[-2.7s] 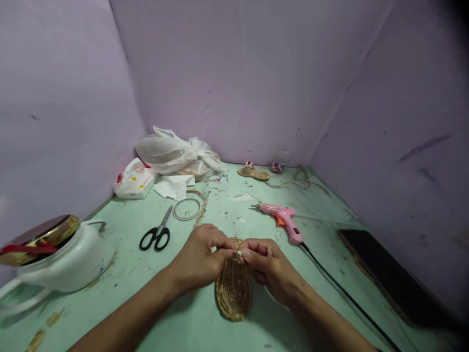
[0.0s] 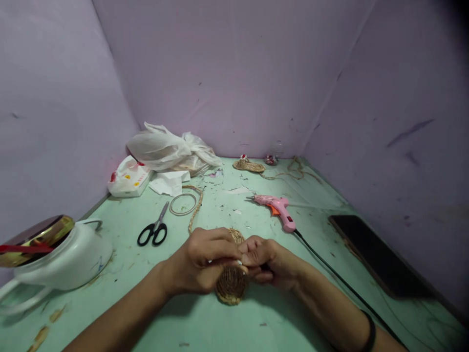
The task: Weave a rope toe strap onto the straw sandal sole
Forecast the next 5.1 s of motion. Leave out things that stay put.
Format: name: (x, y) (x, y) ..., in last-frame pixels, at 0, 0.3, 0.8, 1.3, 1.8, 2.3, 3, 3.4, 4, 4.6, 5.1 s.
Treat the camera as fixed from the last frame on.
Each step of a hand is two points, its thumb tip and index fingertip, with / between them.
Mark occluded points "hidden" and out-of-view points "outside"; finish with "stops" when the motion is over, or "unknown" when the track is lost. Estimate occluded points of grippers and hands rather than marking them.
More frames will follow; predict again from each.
small white tape strip: (240, 263) hidden hidden hidden hidden (227, 225) (232, 229) (233, 230) (233, 233) (231, 237) (229, 238)
left hand: (235, 259)/(244, 261) (223, 229)/(222, 240) (224, 245)/(222, 254) (222, 235)/(218, 249) (226, 223)/(224, 237) (227, 223)/(231, 239) (236, 238)/(235, 247) (236, 239)/(230, 248) (238, 240)/(230, 251) (234, 240)/(230, 241) (230, 239)/(228, 238)
right hand: (239, 263)/(245, 272) (232, 241)/(230, 236) (237, 252)/(238, 270) (230, 247)/(233, 258) (227, 239)/(229, 249) (224, 243)/(226, 253) (235, 231)/(233, 232) (234, 233)/(232, 235) (234, 236)/(232, 237) (233, 238)/(229, 242) (234, 242)/(225, 244)

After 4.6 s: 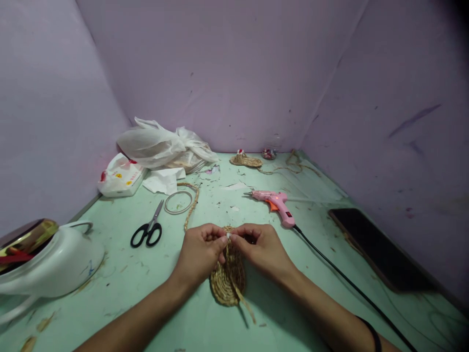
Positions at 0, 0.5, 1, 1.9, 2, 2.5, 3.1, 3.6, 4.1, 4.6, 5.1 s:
left hand: (231, 239)/(227, 240) (226, 238)/(224, 236) (229, 240)/(227, 240) (227, 240)/(234, 237) (227, 240)/(234, 237) (223, 242)/(236, 235) (229, 236)/(229, 234) (226, 237)/(226, 241) (228, 240)/(229, 243) stops
right hand: (230, 236)/(226, 241) (230, 241)/(222, 243) (231, 242)/(221, 241) (231, 242)/(218, 237) (231, 243)/(218, 238) (232, 242)/(216, 238) (227, 238)/(227, 240) (225, 241)/(224, 244) (229, 238)/(228, 241) (232, 242)/(223, 246) (233, 242)/(230, 245)

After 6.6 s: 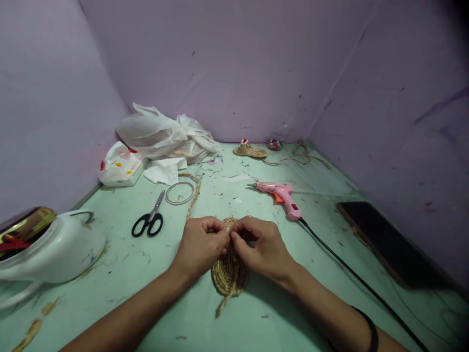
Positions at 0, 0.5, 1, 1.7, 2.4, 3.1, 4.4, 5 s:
small white tape strip: hidden hidden (232, 228) (233, 225) (238, 244) (238, 250) (228, 242) (233, 238)
left hand: (228, 235)/(228, 238) (229, 238)/(231, 241) (234, 232)/(231, 236) (230, 228)/(228, 236) (234, 252)/(235, 254) (233, 258)/(233, 269) (231, 252)/(223, 265) (238, 243)/(229, 239)
right hand: (236, 235)/(229, 238) (237, 235)/(234, 240) (237, 231)/(236, 234) (241, 226)/(240, 230) (245, 228)/(243, 230) (234, 242)/(241, 246) (236, 249)/(232, 253) (238, 221)/(244, 229)

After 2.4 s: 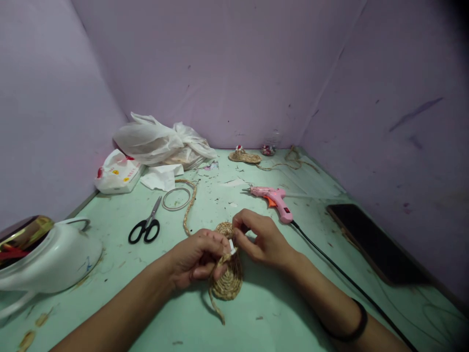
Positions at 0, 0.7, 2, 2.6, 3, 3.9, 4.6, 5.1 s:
small white tape strip: (232, 247) (233, 253) (223, 246) (228, 241) (231, 238) (220, 236) (223, 235) (229, 223)
left hand: (229, 255)/(229, 257) (227, 261)/(228, 271) (227, 255)/(218, 268) (232, 246)/(224, 242) (237, 244)/(233, 234) (225, 227)/(222, 222) (229, 231)/(222, 232) (224, 225)/(220, 227)
right hand: (239, 232)/(237, 234) (228, 245)/(235, 249) (230, 252)/(227, 256) (233, 225)/(239, 233) (221, 243)/(217, 242) (230, 236)/(229, 236) (225, 239)/(230, 233) (236, 221)/(238, 225)

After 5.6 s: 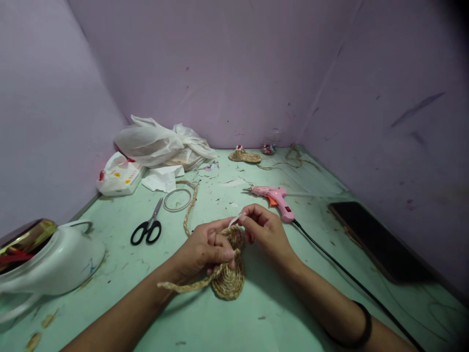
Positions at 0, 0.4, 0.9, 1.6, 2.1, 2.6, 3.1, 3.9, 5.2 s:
left hand: (238, 253)/(238, 222) (223, 222)/(219, 214) (230, 230)/(221, 223) (224, 225)/(219, 229) (225, 235)/(222, 242) (223, 238)/(222, 243) (217, 263)/(222, 275) (224, 220)/(221, 239) (213, 219)/(207, 247)
right hand: (239, 217)/(242, 220) (257, 206)/(256, 204) (224, 232)/(231, 230) (229, 232)/(228, 233) (231, 232)/(228, 233) (227, 228)/(228, 237) (235, 274)/(238, 277) (236, 235)/(227, 240) (227, 240)/(224, 246)

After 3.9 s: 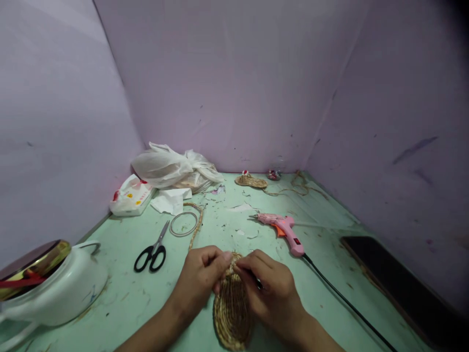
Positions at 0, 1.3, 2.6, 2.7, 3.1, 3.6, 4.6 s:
long braided straw rope: (196, 232) (193, 237) (195, 232) (188, 224) (179, 230) stops
short braided rope strap: hidden hidden (240, 232) (239, 235) (232, 250) (236, 247) (233, 260)
left hand: (232, 252)/(228, 273) (221, 251)/(213, 282) (194, 268)/(199, 270) (180, 253)/(186, 252) (219, 258)/(224, 259) (223, 257)/(226, 262) (216, 268)/(221, 267)
right hand: (244, 270)/(234, 274) (234, 275)/(231, 282) (256, 239)/(254, 248) (254, 242)/(251, 248) (246, 255)/(239, 254) (253, 259)/(246, 259) (249, 265)/(243, 262)

